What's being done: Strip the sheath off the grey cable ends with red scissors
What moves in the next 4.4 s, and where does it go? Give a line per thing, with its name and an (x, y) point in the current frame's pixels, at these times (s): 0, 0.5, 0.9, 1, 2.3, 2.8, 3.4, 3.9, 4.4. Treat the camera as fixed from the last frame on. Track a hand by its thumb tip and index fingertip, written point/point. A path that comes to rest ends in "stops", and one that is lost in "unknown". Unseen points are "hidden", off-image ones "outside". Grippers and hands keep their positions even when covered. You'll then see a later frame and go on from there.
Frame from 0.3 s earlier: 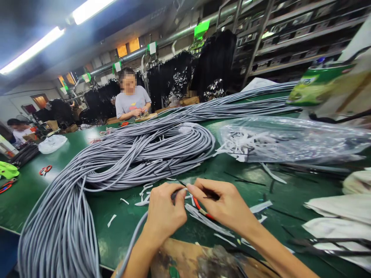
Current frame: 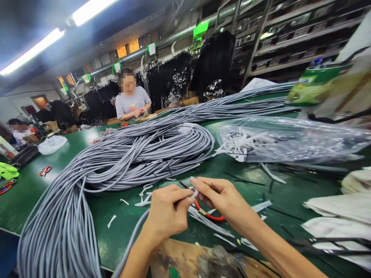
grey cable: (187, 195) (179, 186) (186, 193) (186, 191) (176, 181) (188, 192) (195, 209) (186, 191) (185, 193)
left hand: (191, 195)/(201, 198) (180, 184)/(190, 190) (187, 191)/(195, 196) (185, 190)/(194, 194) (175, 179)/(183, 176) (187, 189)/(196, 186) (195, 208)/(199, 222) (187, 188)/(190, 204) (181, 194)/(188, 196)
right hand: (188, 179)/(205, 199) (184, 186)/(189, 195) (185, 175)/(200, 195) (190, 172)/(203, 194) (184, 186)/(171, 186) (212, 165)/(204, 172) (192, 199)/(213, 208) (188, 187)/(195, 200) (191, 190)/(199, 203)

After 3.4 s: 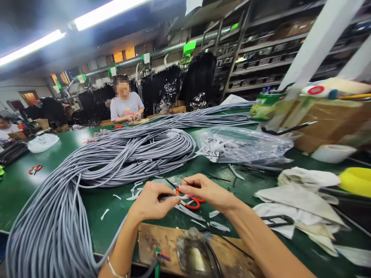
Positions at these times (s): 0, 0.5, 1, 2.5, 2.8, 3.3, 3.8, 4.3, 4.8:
red-handled scissors: (187, 198) (187, 198) (187, 198) (186, 192) (186, 196) (201, 180) (199, 181) (194, 183) (184, 189)
grey cable: (177, 197) (171, 183) (171, 187) (160, 177) (165, 182) (168, 185) (168, 186) (164, 187) (160, 178)
left hand: (177, 196)/(180, 208) (172, 180)/(173, 193) (167, 188)/(172, 190) (155, 183)/(170, 191) (158, 189)/(177, 196) (172, 183)/(169, 167) (181, 181)/(178, 174) (165, 171)/(166, 180) (159, 181)/(168, 185)
right hand: (175, 187)/(191, 195) (172, 179)/(178, 190) (175, 184)/(181, 194) (169, 186)/(179, 188) (169, 190)/(174, 192) (177, 180)/(189, 181) (176, 176)/(184, 181) (173, 178)/(182, 182) (169, 181)/(176, 188)

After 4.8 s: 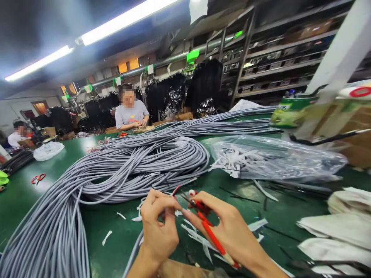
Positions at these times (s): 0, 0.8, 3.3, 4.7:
red-handled scissors: (204, 219) (205, 225) (213, 218) (213, 218)
grey cable: hidden hidden (121, 192) (192, 220)
left hand: (170, 204)/(182, 210) (170, 208)/(171, 202) (59, 267)/(67, 247) (189, 229)/(196, 218)
right hand: (182, 205)/(192, 213) (191, 210)/(201, 225) (118, 193)/(120, 192) (198, 201)/(205, 215)

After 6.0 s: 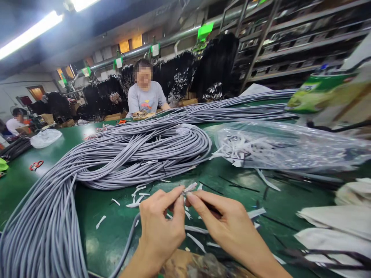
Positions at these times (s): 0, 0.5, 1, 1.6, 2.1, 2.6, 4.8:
grey cable: (183, 193) (169, 190) (173, 194) (177, 195) (166, 188) (175, 192) (169, 189)
thin black stick: (211, 208) (217, 202) (204, 210) (206, 213) (203, 209) (200, 206) hidden
left hand: (179, 197)/(186, 187) (166, 190)/(171, 183) (171, 194)/(176, 190) (172, 198)/(178, 192) (167, 189)/(174, 190) (176, 193)/(186, 201) (178, 193)/(177, 185)
right hand: (188, 191)/(185, 208) (193, 193)/(186, 200) (190, 195)/(181, 202) (190, 198)/(182, 205) (184, 215)/(181, 226) (188, 194)/(182, 206) (188, 202)/(183, 201)

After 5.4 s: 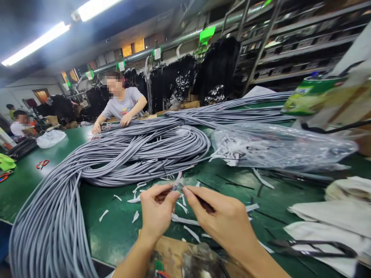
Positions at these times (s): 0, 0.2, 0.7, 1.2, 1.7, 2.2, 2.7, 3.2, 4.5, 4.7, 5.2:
grey cable: (174, 188) (175, 188) (174, 191) (179, 193) (180, 195) (190, 199) (182, 195) (175, 190) (185, 197) (179, 191) (200, 209)
thin black stick: (201, 200) (201, 202) (199, 200) (202, 199) (205, 197) (215, 173) hidden hidden (209, 198) (210, 202) hidden
left hand: (181, 191)/(181, 188) (179, 192)/(181, 188) (175, 192)/(181, 191) (179, 193)/(187, 198) (182, 196)/(187, 197) (192, 196)/(193, 214) (180, 204)/(184, 216) (179, 188)/(173, 184) (186, 194)/(182, 181) (184, 190)/(174, 190) (215, 208)/(205, 227)
right hand: (189, 188)/(180, 193) (189, 189)/(182, 195) (189, 192)/(185, 200) unknown

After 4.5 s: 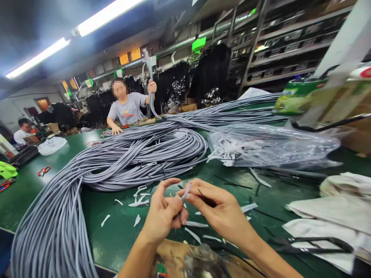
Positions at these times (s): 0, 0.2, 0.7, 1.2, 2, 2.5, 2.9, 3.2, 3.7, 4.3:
grey cable: (183, 198) (177, 193) (199, 210) (187, 209) (183, 194) (176, 194) (184, 202) (182, 203) (181, 203) (175, 195)
thin black stick: (205, 198) (207, 202) hidden hidden (202, 199) (193, 197) hidden hidden hidden hidden
left hand: (183, 195)/(181, 183) (182, 191)/(174, 192) (212, 208)/(205, 228) (197, 191)/(195, 203) (184, 193)/(179, 189) (175, 192)/(187, 203) (189, 200)/(195, 205) (184, 200)/(195, 205) (181, 202)/(194, 205) (175, 195)/(182, 191)
right hand: (182, 192)/(181, 202) (187, 190)/(182, 195) (193, 188)/(191, 198) (194, 188)/(182, 181) (185, 190)/(194, 208) (175, 197)/(184, 215) (187, 191)/(187, 196) (185, 187)/(192, 204) (181, 188)/(198, 211) (175, 198)/(184, 224)

